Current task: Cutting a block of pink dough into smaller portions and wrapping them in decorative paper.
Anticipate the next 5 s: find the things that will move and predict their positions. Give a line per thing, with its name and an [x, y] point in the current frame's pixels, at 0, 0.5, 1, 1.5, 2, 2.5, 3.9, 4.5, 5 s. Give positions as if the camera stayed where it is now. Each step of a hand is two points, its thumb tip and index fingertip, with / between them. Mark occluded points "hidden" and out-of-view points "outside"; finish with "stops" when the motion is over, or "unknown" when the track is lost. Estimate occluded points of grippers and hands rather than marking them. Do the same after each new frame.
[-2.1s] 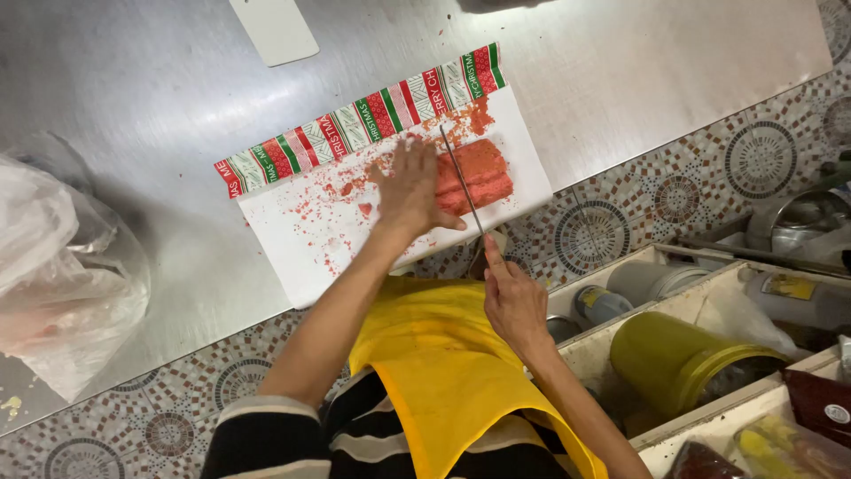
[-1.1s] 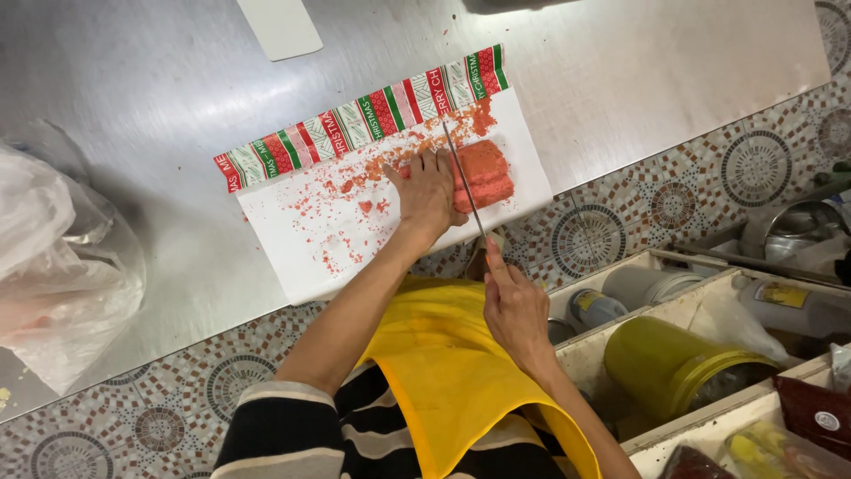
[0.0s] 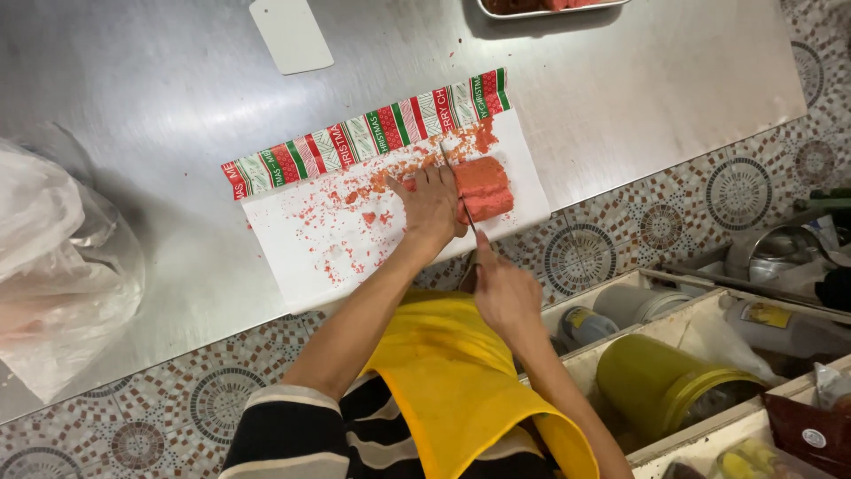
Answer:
long knife with orange handle: [467, 213] [479, 244] [464, 217] [506, 291] [445, 219] [634, 105] outside outside [505, 105]
left hand: [456, 221]/[442, 171] [458, 230]/[442, 173] [458, 233]/[442, 169] [445, 239]/[408, 150] [441, 240]/[422, 168] [444, 239]/[421, 159] [444, 246]/[419, 175] [443, 243]/[419, 172] [341, 205]/[378, 190]
right hand: [479, 268]/[478, 231] [502, 307]/[495, 268] [477, 267]/[472, 234] [520, 360]/[523, 334] [464, 281]/[458, 248] [600, 190]/[642, 148] [682, 57]/[699, 17] [689, 58]/[693, 28] [579, 130]/[564, 109]

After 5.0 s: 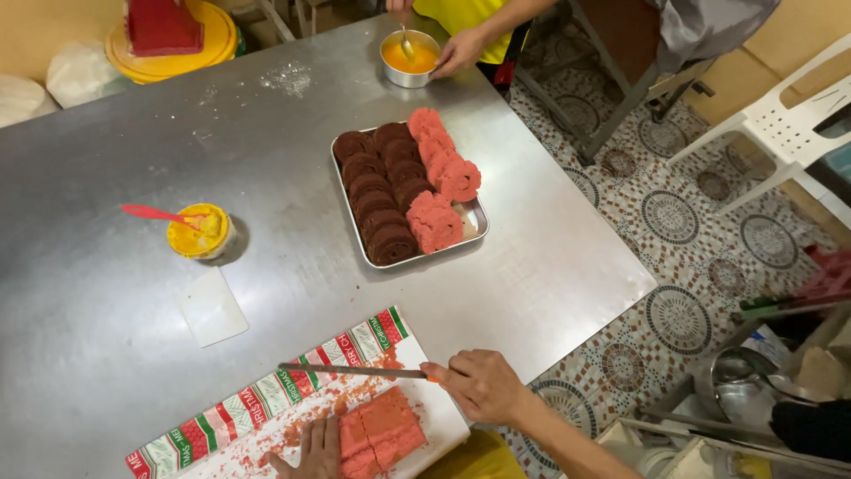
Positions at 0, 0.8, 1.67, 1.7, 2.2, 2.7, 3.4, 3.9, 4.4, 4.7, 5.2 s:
long knife with orange handle: [372, 371] [424, 304] [420, 282] [428, 277] [457, 244] [427, 410] [448, 373] [442, 350] [494, 335] [442, 378] outside
left hand: [265, 453]/[309, 421] outside/[334, 409] [329, 455]/[324, 416] [320, 463]/[319, 418] outside/[326, 414] outside/[336, 406] outside/[282, 448] [353, 461]/[343, 418] outside/[240, 445] outside/[281, 429] outside/[329, 420]
right hand: [441, 380]/[423, 364] [470, 334]/[451, 317] [463, 318]/[454, 298] [469, 314]/[460, 293] [494, 310]/[482, 281] [445, 461]/[441, 441] [470, 406]/[471, 389] [484, 382]/[482, 370] [512, 381]/[500, 381] [456, 454]/[454, 424] outside

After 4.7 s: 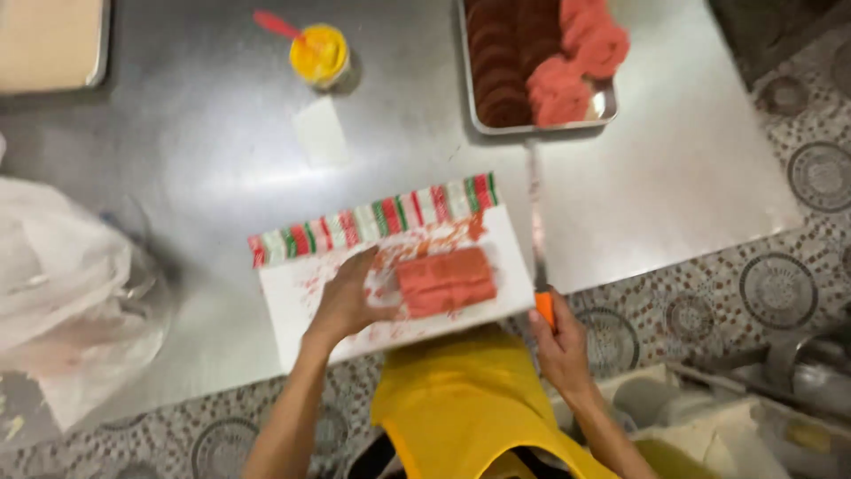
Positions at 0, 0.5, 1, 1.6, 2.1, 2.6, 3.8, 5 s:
long knife with orange handle: [539, 242] [455, 296] [443, 298] [446, 301] [442, 301] [440, 303] [445, 321] [447, 330]
left hand: [401, 319]/[377, 248] [433, 333]/[417, 256] [425, 332]/[408, 254] [425, 332]/[408, 253] [433, 330]/[411, 254] [429, 325]/[413, 256] [431, 321]/[433, 254] [423, 319]/[433, 255]
right hand: [535, 311]/[539, 286] [448, 371]/[451, 339] [446, 375]/[443, 339] [446, 377]/[443, 339] [438, 373]/[442, 337] [439, 373]/[438, 336] [440, 378]/[443, 337] [441, 366]/[438, 335]

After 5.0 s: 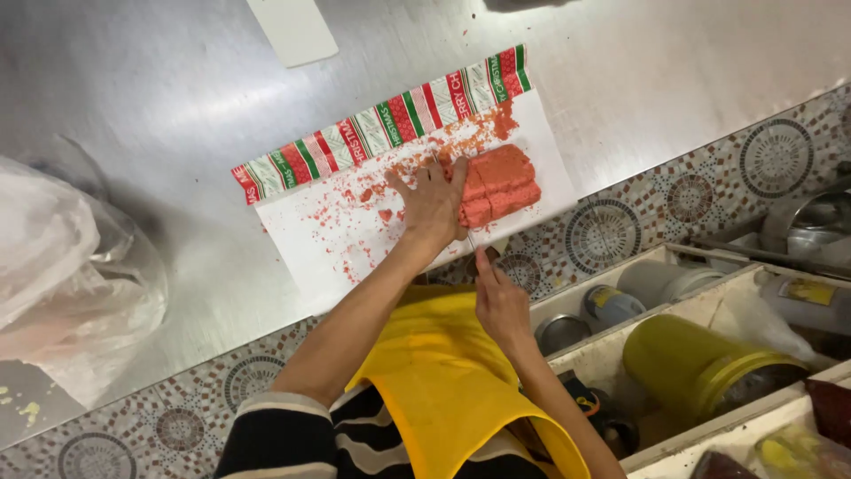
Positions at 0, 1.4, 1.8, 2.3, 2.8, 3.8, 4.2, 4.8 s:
long knife with orange handle: [472, 242] [382, 209] [362, 191] stops
pink roll cake slice: hidden [362, 200] outside outside outside outside stops
left hand: [456, 234]/[458, 159] [379, 193]/[338, 147] outside outside outside [465, 242]/[435, 156] [476, 239]/[457, 159] [466, 229]/[460, 174]
right hand: [482, 280]/[476, 249] [387, 226]/[395, 187] [575, 9]/outside outside outside [634, 66]/[636, 60] [564, 177]/[566, 165] [537, 207]/[537, 195]

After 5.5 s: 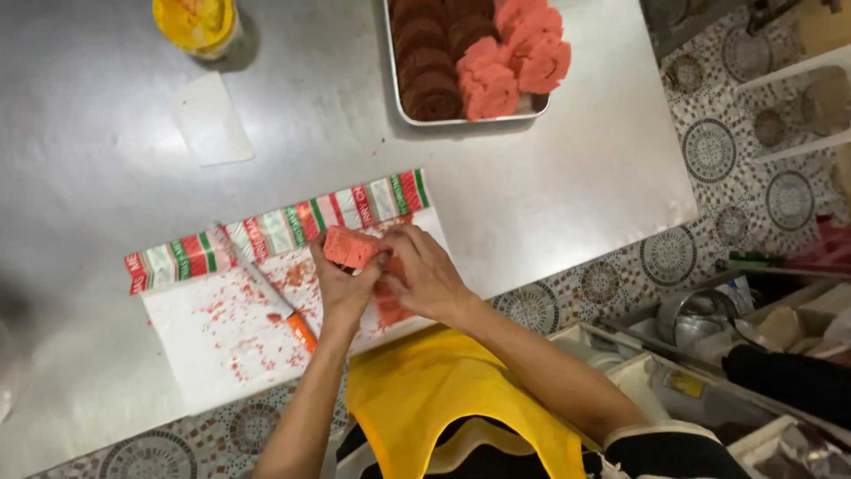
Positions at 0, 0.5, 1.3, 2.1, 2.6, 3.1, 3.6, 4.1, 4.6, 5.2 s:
long knife with orange handle: [270, 291] [270, 291] [270, 291] [270, 291] [270, 291] [260, 295] [357, 317] [396, 312] [392, 319] [392, 321]
pink roll cake slice: [351, 249] [472, 110] outside outside outside outside hidden hidden hidden hidden
left hand: [390, 259]/[334, 233] [488, 108]/[443, 100] outside outside [280, 145]/[266, 125] [177, 357]/[195, 346] [293, 349]/[287, 329] [389, 341]/[379, 286] [388, 331]/[382, 284] [396, 332]/[384, 279]
right hand: [383, 274]/[382, 247] [496, 124]/[505, 91] outside outside [380, 232]/[373, 219] [281, 338]/[301, 322] [374, 369]/[376, 350] [416, 388]/[412, 350] [412, 393]/[405, 353] [408, 392]/[403, 349]

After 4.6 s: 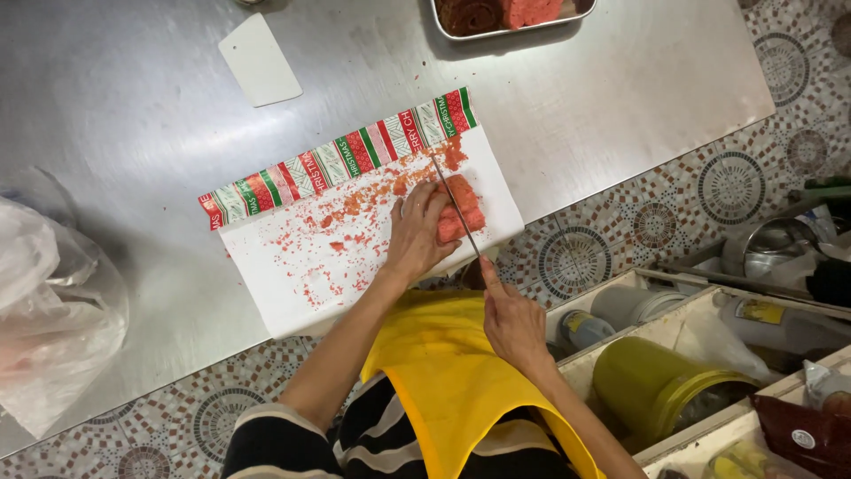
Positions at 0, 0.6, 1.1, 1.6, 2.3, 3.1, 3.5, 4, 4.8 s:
long knife with orange handle: [464, 226] [464, 228] [474, 248] [462, 227] [462, 228] [463, 228] [462, 228] [462, 228] [472, 247]
left hand: [457, 248]/[449, 200] [465, 248]/[450, 194] [462, 240]/[446, 197] [464, 246]/[455, 181] [461, 242]/[459, 182] [459, 244]/[459, 178] [459, 242]/[460, 181] stops
right hand: [490, 294]/[480, 255] [486, 294]/[479, 252] [500, 317]/[493, 274] [484, 283]/[477, 248] [484, 288]/[477, 249] [485, 288]/[477, 250] [485, 288]/[476, 250] [485, 287]/[477, 249] [495, 308]/[490, 264]

